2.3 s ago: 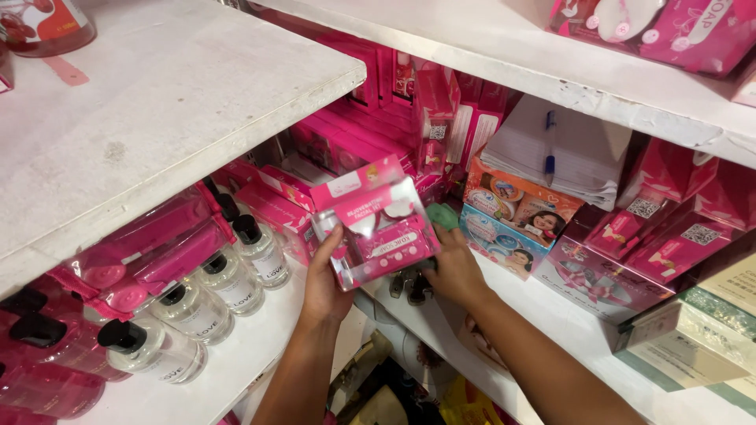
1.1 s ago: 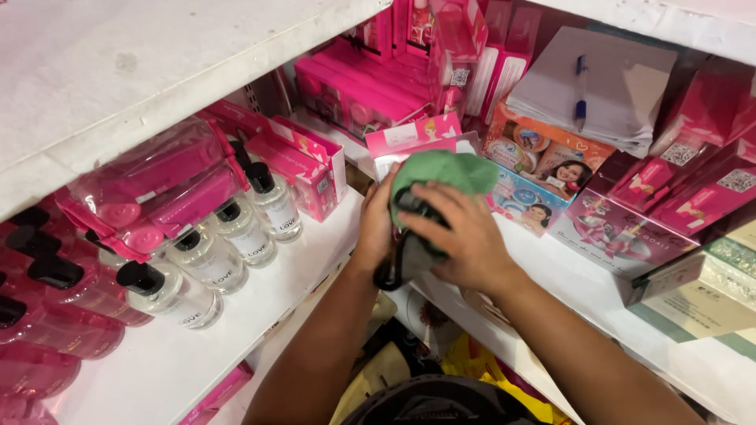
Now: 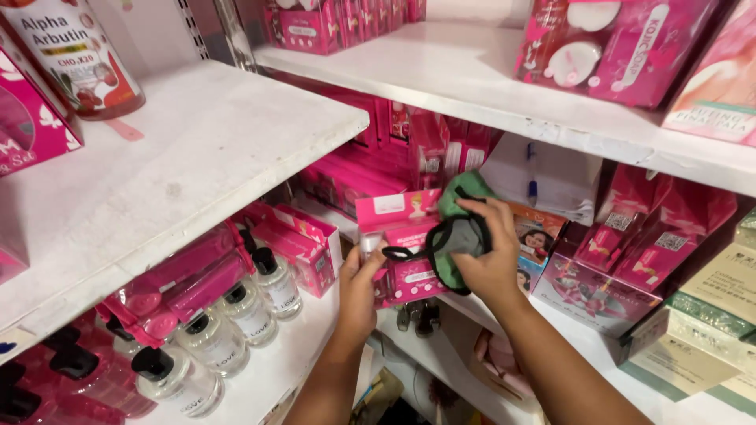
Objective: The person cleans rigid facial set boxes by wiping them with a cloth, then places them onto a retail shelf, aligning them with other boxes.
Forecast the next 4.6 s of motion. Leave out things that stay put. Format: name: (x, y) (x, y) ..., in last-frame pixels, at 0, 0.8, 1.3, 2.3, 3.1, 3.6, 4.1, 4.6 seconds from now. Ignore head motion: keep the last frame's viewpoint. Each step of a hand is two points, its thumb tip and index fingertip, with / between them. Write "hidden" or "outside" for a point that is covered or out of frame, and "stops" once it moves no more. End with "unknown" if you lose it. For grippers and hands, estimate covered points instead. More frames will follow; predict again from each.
pink facial set box: (402, 246) (385, 222) (426, 208) (356, 243) (356, 226) (355, 232) (359, 235) (364, 236)
green and grey cleaning cloth: (461, 230) (464, 227) (461, 249) (393, 240) (389, 232) (427, 227) (423, 237) (419, 244)
left hand: (379, 248)/(384, 243) (337, 223)/(364, 212) (379, 219)/(407, 215) (348, 231)/(376, 226) (340, 223)/(374, 204) (325, 224)/(366, 207) (327, 230)/(374, 217) (323, 232)/(375, 215)
right hand: (451, 241)/(460, 204) (467, 227)/(488, 210) (446, 249)/(479, 220) (388, 257)/(393, 214) (381, 267)/(391, 232) (422, 256)/(442, 213) (408, 251)/(447, 209) (424, 253)/(425, 227)

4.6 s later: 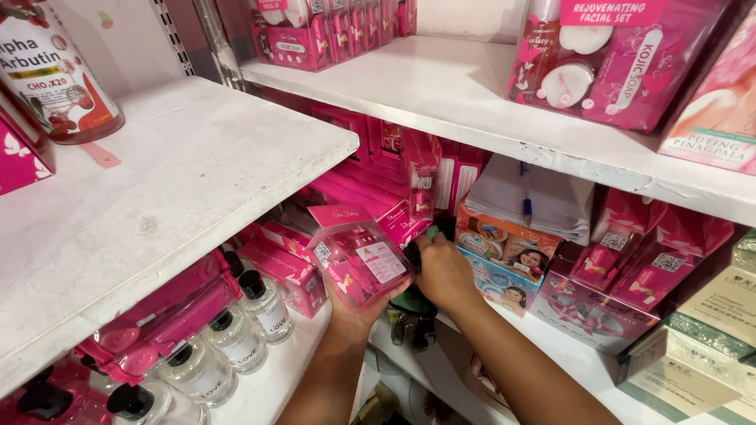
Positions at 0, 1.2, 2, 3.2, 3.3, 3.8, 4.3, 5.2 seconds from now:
pink facial set box: (359, 256) (424, 237) (489, 185) outside outside outside outside outside
green and grey cleaning cloth: (418, 274) (427, 332) (427, 332) hidden hidden hidden hidden hidden
left hand: (316, 254)/(371, 234) (385, 229)/(378, 216) (424, 171)/(394, 134) outside outside outside outside outside
right hand: (422, 273)/(423, 245) (427, 289)/(455, 251) (485, 250)/(520, 214) outside outside outside outside outside

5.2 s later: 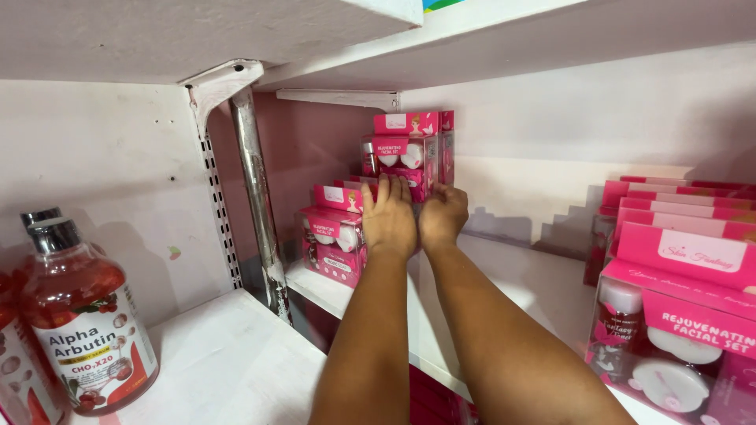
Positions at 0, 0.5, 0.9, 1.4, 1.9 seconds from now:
left hand: (404, 208)/(399, 176) (406, 208)/(401, 177) (404, 210)/(402, 176) (398, 208)/(402, 169) (362, 207)/(347, 165)
right hand: (438, 196)/(436, 187) (421, 208)/(415, 191) (415, 200)/(414, 190) (417, 194)/(426, 181) (390, 193)/(406, 156)

